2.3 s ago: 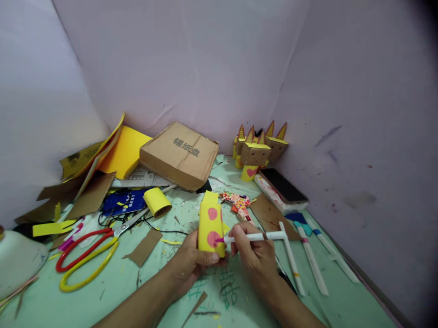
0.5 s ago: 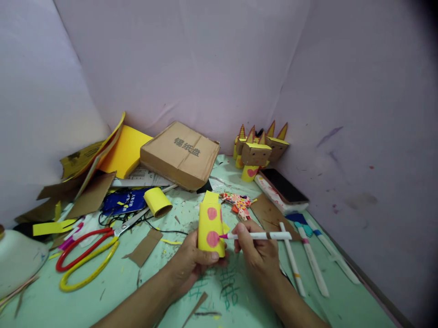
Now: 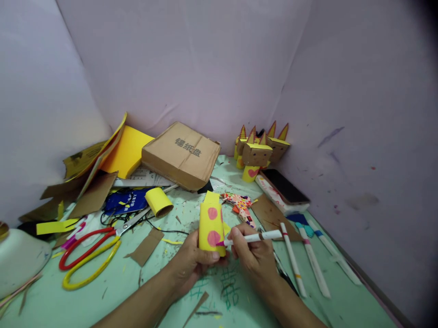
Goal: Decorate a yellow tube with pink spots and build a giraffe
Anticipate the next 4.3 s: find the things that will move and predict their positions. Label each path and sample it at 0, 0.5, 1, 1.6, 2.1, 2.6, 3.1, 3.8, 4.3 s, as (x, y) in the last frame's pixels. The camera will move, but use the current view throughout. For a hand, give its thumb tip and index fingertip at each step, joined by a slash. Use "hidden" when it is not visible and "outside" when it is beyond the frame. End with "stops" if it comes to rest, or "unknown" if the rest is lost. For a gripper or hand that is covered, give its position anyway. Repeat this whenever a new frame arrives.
white marker with pink tip: (249, 239) (253, 236) (254, 237) (249, 241) (260, 239) (251, 239) (254, 239) (249, 242) (249, 243)
right hand: (233, 230)/(230, 247) (237, 227)/(232, 244) (237, 225)/(231, 240) (231, 230)/(227, 246) (244, 227)/(236, 241) (235, 228)/(230, 242) (238, 227)/(233, 242) (232, 232)/(229, 250) (231, 233)/(227, 249)

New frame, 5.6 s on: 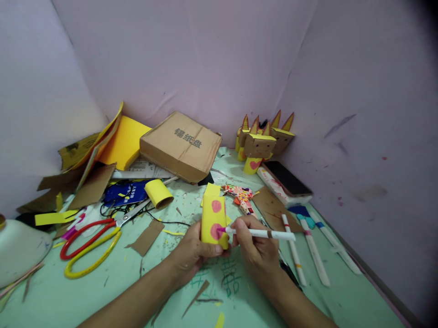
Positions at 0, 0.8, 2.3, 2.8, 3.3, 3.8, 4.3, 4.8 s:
yellow tube with pink spots: (214, 220) (214, 220) (220, 226) (220, 222) (217, 220) (220, 226) stops
white marker with pink tip: (255, 233) (267, 229) (256, 212) (279, 208) (287, 211) (296, 215) (283, 217) (277, 221)
left hand: (226, 253)/(225, 225) (226, 254)/(224, 227) (227, 249)/(222, 229) (216, 231)/(221, 227) (215, 223)/(220, 222) (216, 231)/(219, 229) (227, 240)/(225, 230) (224, 237)/(224, 226)
right hand: (236, 221)/(231, 234) (249, 215)/(240, 216) (240, 208)/(239, 196) (267, 196)/(259, 190) unknown

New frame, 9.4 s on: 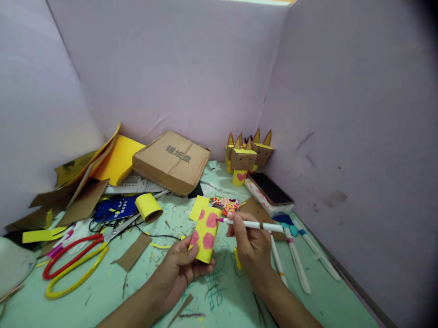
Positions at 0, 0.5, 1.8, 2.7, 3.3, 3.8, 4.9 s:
white marker with pink tip: (249, 224) (245, 225) (243, 227) (246, 230) (241, 231) (249, 234) (218, 243)
right hand: (235, 218)/(229, 222) (232, 219)/(226, 222) (230, 222)/(225, 227) (239, 221)/(231, 230) (233, 223)/(226, 224) (235, 222)/(228, 226) (207, 235)/(203, 229)

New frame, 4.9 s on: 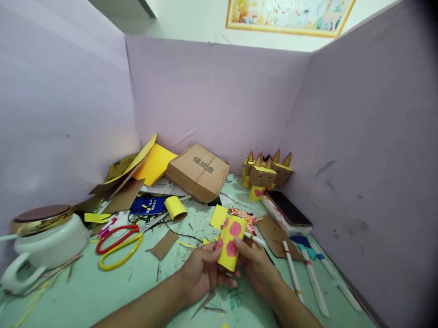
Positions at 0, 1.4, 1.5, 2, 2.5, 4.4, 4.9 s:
yellow tube with pink spots: (231, 242) (200, 215) (204, 218) (212, 226) (212, 229) (201, 220) (200, 217)
white marker with pink tip: (255, 239) (224, 255) stops
cardboard giraffe head with yellow neck: (261, 179) (261, 179) (261, 179) (261, 179) (261, 179) (262, 177) (249, 215)
left hand: (226, 244)/(234, 246) (206, 228)/(200, 216) (209, 233)/(202, 219) (208, 235)/(202, 216) (203, 241)/(205, 220) (195, 217)/(190, 211) (195, 219)/(191, 205)
right hand: (235, 237)/(228, 233) (213, 225)/(219, 208) (209, 226)/(216, 207) (220, 234)/(222, 213) (219, 234)/(222, 211) (272, 178)/(271, 169) (264, 220)/(252, 196)

